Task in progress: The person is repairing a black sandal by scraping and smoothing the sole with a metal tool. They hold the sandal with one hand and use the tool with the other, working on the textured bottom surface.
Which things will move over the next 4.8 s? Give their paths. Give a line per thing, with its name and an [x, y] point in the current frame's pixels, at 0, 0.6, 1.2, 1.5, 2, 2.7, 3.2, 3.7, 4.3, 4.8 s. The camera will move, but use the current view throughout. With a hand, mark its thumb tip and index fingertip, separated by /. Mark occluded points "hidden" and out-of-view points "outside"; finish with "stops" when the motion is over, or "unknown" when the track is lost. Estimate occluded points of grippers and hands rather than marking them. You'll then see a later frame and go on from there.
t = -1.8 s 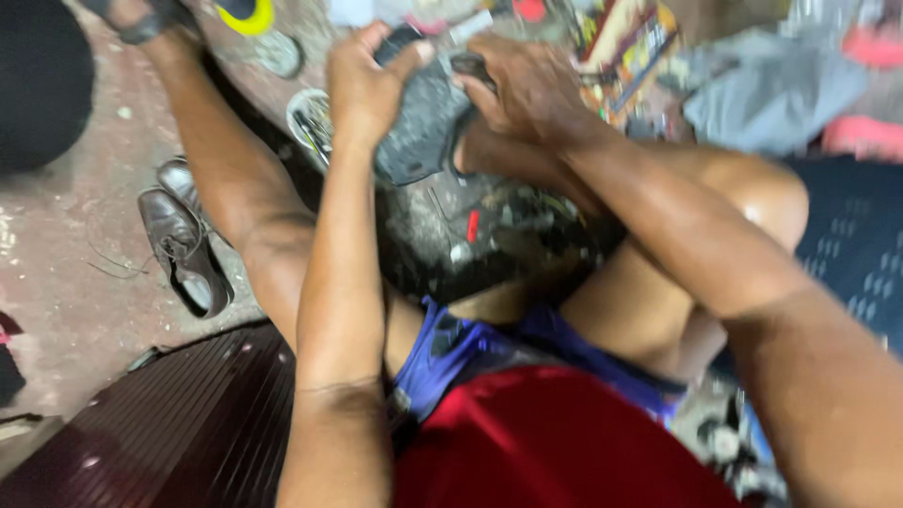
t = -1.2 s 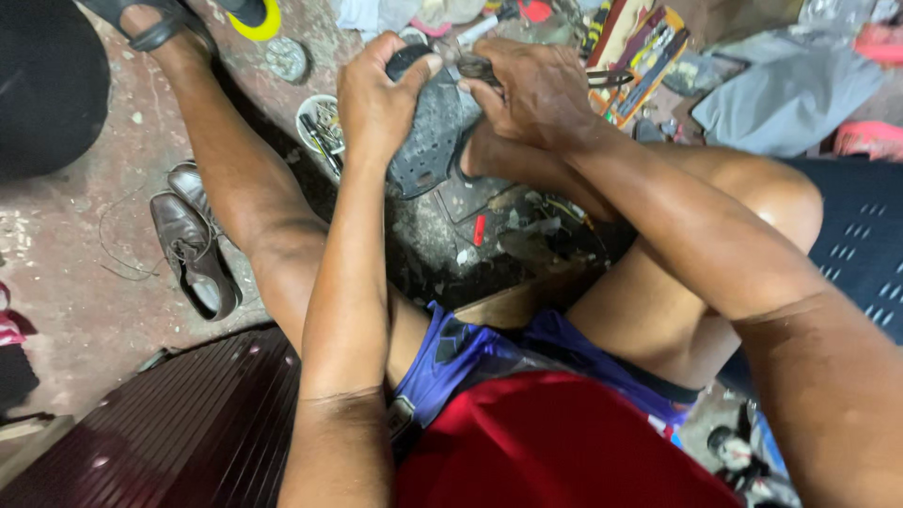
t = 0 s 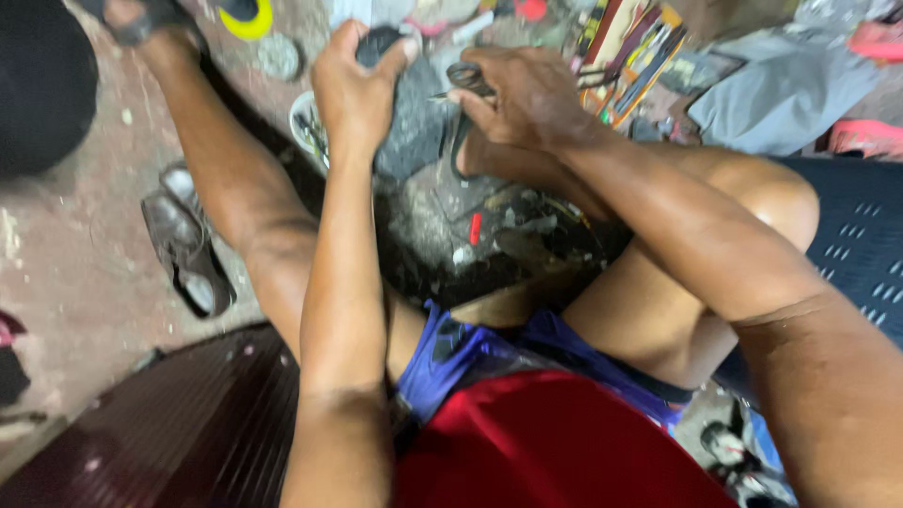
black rubber sandal sole: [413, 106] [410, 98] [408, 103] [405, 101] [410, 101] [415, 102] [417, 93] [438, 93] [444, 105] [449, 117]
metal scissors: [515, 79] [498, 79] [510, 78] [504, 78] [510, 92] [470, 67] [489, 66] [516, 50] [515, 72] [516, 76]
left hand: [411, 47]/[384, 44] [406, 39]/[382, 26] [392, 41]/[364, 23] [389, 39]/[364, 23] [393, 38]/[372, 29] [398, 40]/[377, 31] [385, 41]/[380, 42] [394, 86]/[383, 57] [413, 74]/[395, 79] [418, 80]/[402, 86]
right hand: [457, 102]/[460, 63] [455, 112]/[462, 76] [452, 106]/[462, 82] [448, 109]/[452, 73] [447, 113]/[464, 95] [439, 90]/[453, 66] [446, 94]/[473, 67] [476, 76]/[488, 40] [454, 78]/[471, 51] [462, 91]/[467, 55]

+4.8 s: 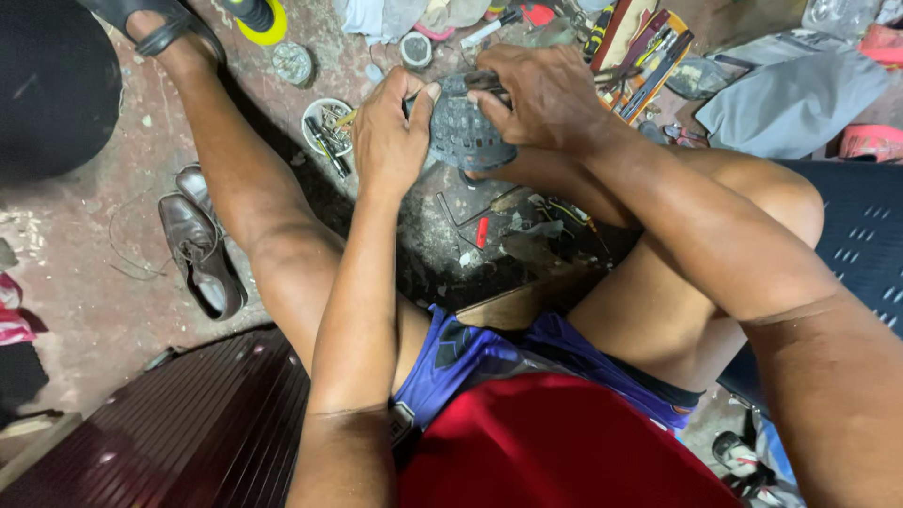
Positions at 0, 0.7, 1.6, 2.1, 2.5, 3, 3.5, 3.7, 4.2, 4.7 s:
black rubber sandal sole: [461, 124] [467, 129] [468, 134] [467, 137] [462, 118] [457, 129] [459, 104] [457, 99] [452, 89] [452, 91]
metal scissors: [529, 85] [541, 91] [541, 101] [546, 106] [544, 107] [537, 112] [532, 126] [540, 105] stops
left hand: [431, 88]/[416, 93] [457, 78]/[444, 82] [455, 79]/[448, 82] [456, 78]/[449, 80] [450, 73]/[443, 74] [443, 62]/[443, 70] [433, 63]/[433, 70] [436, 62]/[427, 65] [432, 50]/[417, 54] [433, 49]/[418, 53]
right hand: [475, 99]/[480, 64] [476, 109]/[487, 76] [482, 117]/[494, 87] [483, 115]/[497, 78] [475, 124]/[494, 102] [478, 121]/[486, 86] [463, 140]/[478, 105] [469, 135]/[487, 94] [462, 146]/[483, 118] [472, 123]/[482, 100]

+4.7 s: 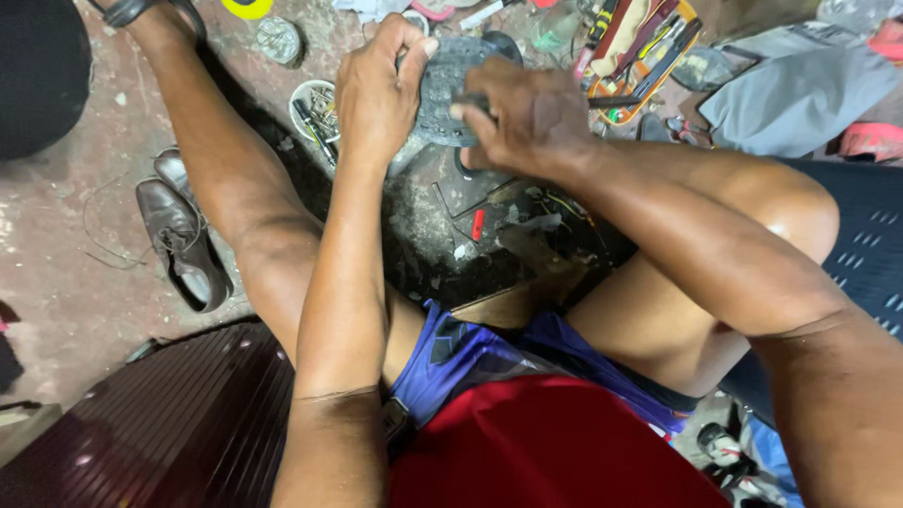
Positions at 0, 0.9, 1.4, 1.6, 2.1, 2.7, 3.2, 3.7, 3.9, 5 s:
black rubber sandal sole: [446, 85] [446, 95] [445, 108] [441, 123] [442, 122] [442, 114] [446, 135] [448, 128] [447, 115] [445, 87]
metal scissors: [536, 103] [535, 113] [533, 108] [529, 100] [530, 100] [531, 100] [533, 119] [535, 124] [535, 122] [524, 94]
left hand: [426, 40]/[410, 45] [433, 57]/[417, 60] [431, 66]/[427, 84] [439, 70]/[442, 79] [448, 80]/[436, 86] [447, 78]/[437, 81] [445, 76]/[435, 75] [447, 75]/[438, 79] [444, 75]/[433, 82] [437, 61]/[410, 67]
right hand: [467, 118]/[477, 94] [456, 130]/[468, 98] [457, 113]/[485, 95] [458, 110]/[472, 69] [466, 133]/[483, 105] [461, 131]/[476, 105] [470, 131]/[480, 106] [468, 125]/[481, 94] [470, 138]/[480, 112] [458, 119]/[468, 78]

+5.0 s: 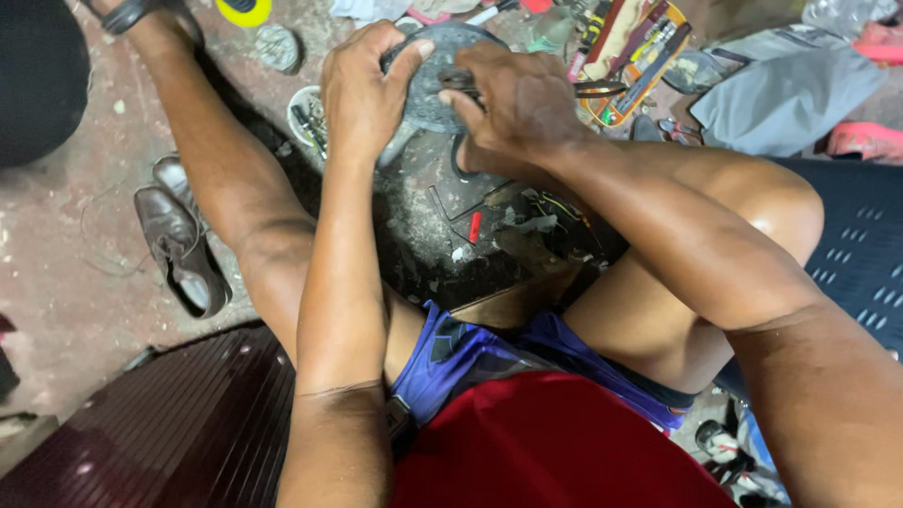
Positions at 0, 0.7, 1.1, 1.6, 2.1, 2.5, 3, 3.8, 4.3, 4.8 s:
black rubber sandal sole: [440, 76] [445, 79] [439, 83] [433, 88] [443, 90] [461, 88] [479, 83] [487, 68] [458, 67] [453, 73]
metal scissors: [519, 85] [504, 122] [517, 112] [522, 101] [511, 53] [553, 44] [585, 59] [606, 2] [532, 90] [527, 88]
left hand: [431, 50]/[405, 57] [427, 45]/[399, 51] [428, 48]/[403, 59] [414, 45]/[397, 69] [404, 55]/[402, 69] [406, 78]/[403, 77] [408, 126]/[408, 110] [424, 70]/[420, 79] stops
right hand: [453, 109]/[464, 68] [422, 134]/[443, 110] [442, 132]/[452, 96] [446, 134]/[470, 88] [465, 70]/[482, 55] [510, 43]/[535, 44] [547, 35]/[571, 10] [583, 10]/outside [462, 114]/[478, 87] [462, 111]/[470, 84]

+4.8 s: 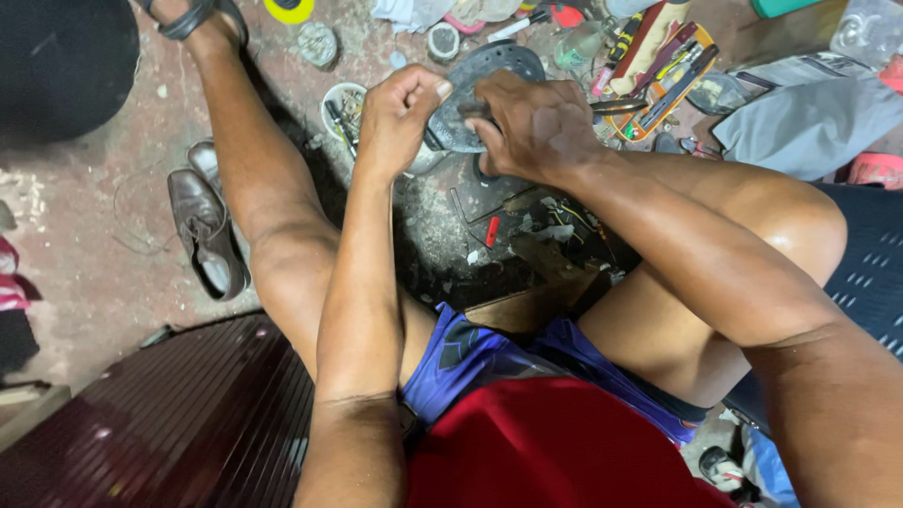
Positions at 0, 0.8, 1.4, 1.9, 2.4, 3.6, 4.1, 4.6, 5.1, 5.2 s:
black rubber sandal sole: [473, 87] [481, 92] [468, 101] [467, 115] [485, 108] [503, 64] [492, 77] [497, 67] [497, 76] [494, 68]
metal scissors: [543, 109] [568, 69] outside [638, 18] [593, 97] [590, 96] [597, 123] [598, 96] [597, 114] [599, 90]
left hand: [446, 85]/[444, 91] [423, 123]/[412, 119] [447, 146]/[423, 72] [440, 141]/[441, 87] [480, 80]/[477, 96] [518, 60]/[500, 55] [512, 60]/[495, 37] [510, 56]/[496, 33] [507, 64]/[491, 51] [504, 63]/[490, 42]
right hand: [477, 126]/[488, 100] [537, 58]/[558, 68] [529, 16]/outside [605, 32]/[630, 19] [533, 94]/[554, 82] [532, 96]/[551, 73] [535, 111]/[548, 89] [540, 107]/[555, 93] [543, 103]/[560, 93] [550, 105]/[560, 93]

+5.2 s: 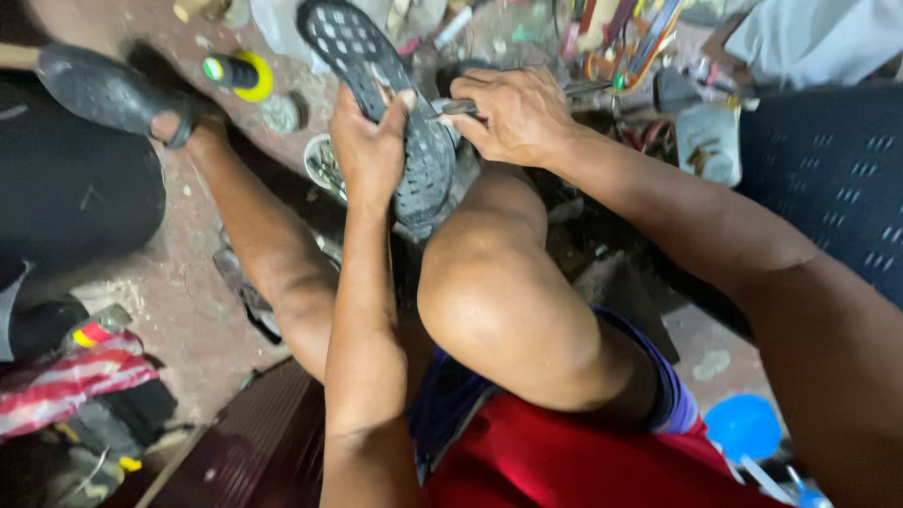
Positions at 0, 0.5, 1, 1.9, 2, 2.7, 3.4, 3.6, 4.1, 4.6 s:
black rubber sandal sole: [402, 110] [407, 113] [403, 102] [408, 116] [402, 109] [412, 104] [424, 101] [421, 106] [394, 135] [378, 126]
metal scissors: [508, 99] [518, 129] [512, 113] [504, 103] [505, 104] [517, 106] [518, 124] [511, 143] [574, 109] hidden
left hand: [410, 101]/[389, 88] [412, 93]/[389, 84] [409, 93]/[387, 83] [413, 98]/[392, 86] [412, 95]/[395, 86] [424, 102]/[388, 75] [431, 89]/[396, 64] [421, 90]/[397, 74] [387, 134]/[368, 129] [390, 156]/[356, 142]
right hand: [460, 133]/[470, 114] [449, 140]/[461, 112] [455, 142]/[464, 115] [456, 128]/[461, 100] [461, 130]/[467, 106] [453, 131]/[465, 101] [452, 141]/[463, 113] [455, 153]/[462, 125] [543, 128]/[561, 117] [549, 132]/[565, 110]

